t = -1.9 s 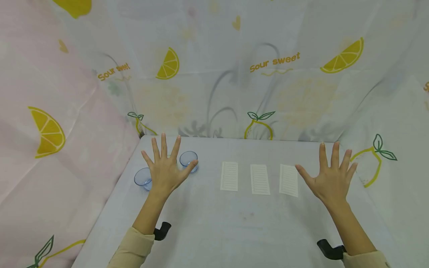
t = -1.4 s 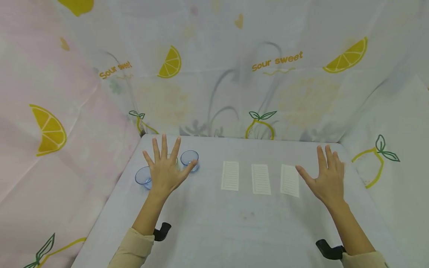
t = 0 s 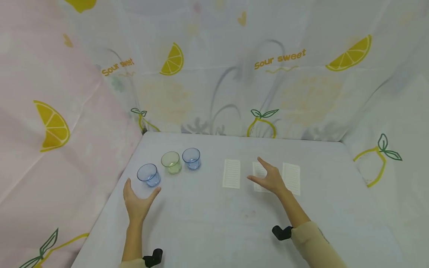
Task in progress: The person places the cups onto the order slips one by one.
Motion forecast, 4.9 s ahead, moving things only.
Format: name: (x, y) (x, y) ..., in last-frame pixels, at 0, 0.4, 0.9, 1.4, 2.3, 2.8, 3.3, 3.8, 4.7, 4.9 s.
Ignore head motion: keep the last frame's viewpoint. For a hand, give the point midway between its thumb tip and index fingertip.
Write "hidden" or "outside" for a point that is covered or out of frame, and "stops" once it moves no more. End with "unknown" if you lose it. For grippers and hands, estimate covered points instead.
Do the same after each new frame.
blue glass cup: (149, 175) (149, 175) (149, 175) (149, 174) (152, 175) (167, 172) (190, 171) (211, 169) (223, 166) (224, 166)
left hand: (139, 184) (139, 182) (144, 178) (143, 176) (147, 176) (163, 174) (186, 173) (207, 169) (220, 166) (220, 166)
right hand: (251, 168) (241, 169) (234, 174) (231, 177) stops

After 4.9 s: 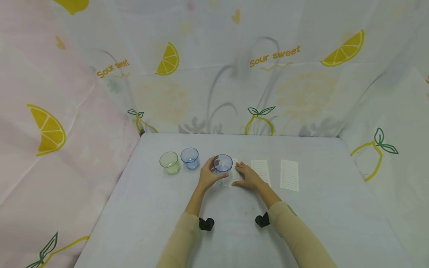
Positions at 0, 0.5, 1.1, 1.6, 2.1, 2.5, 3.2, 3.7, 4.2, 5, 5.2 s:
blue glass cup: (223, 165) (225, 166) (229, 168) stops
left hand: (219, 165) (221, 166) (225, 168) (227, 168) (226, 168) (225, 171) (224, 172) (225, 173) (223, 173) (189, 176) (176, 173)
right hand: (230, 176) (230, 176) (230, 176) (230, 177) (230, 176) (230, 176) (231, 176) (230, 176) (230, 176) (246, 176) (253, 174)

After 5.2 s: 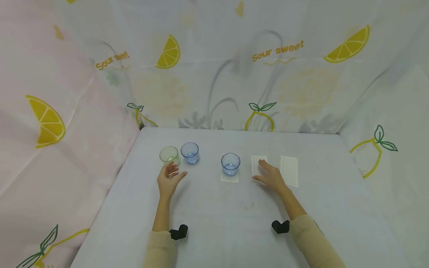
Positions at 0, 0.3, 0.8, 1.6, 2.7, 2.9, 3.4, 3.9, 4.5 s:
green glass cup: (170, 156) (170, 156) (170, 156) (170, 156) (176, 160) (183, 162) (202, 164) (217, 165) (235, 163)
left hand: (176, 168) (163, 164) (157, 158) (166, 155) (172, 160) (180, 162) (199, 165) (215, 166) (233, 165)
right hand: (253, 170) (260, 169) stops

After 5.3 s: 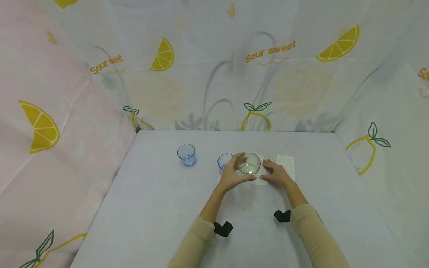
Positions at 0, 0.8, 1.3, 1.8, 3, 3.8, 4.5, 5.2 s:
green glass cup: (249, 165) (256, 164) stops
left hand: (247, 165) (253, 164) (253, 163) (255, 163) (254, 166) (251, 167) (250, 167) (249, 178)

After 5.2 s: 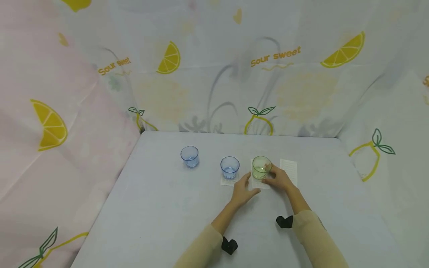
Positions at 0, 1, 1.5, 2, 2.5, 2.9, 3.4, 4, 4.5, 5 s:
blue glass cup: (190, 156) (190, 156) (190, 156) (190, 156) (190, 156) (190, 156) (187, 156) (194, 151) (212, 148) (239, 150)
left hand: (251, 182) (175, 162) (179, 156) (185, 156) (185, 155) (186, 155) (183, 155) (190, 151) (209, 147) (237, 150)
right hand: (261, 174) (282, 174) (291, 173) stops

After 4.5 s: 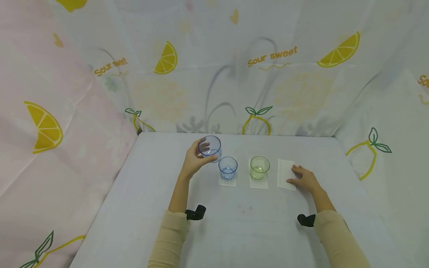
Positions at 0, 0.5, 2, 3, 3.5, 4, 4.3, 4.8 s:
blue glass cup: (210, 148) (237, 150) (289, 166) stops
left hand: (207, 148) (235, 151) (287, 166) (288, 167) (288, 168) (286, 167) (284, 171) (282, 171)

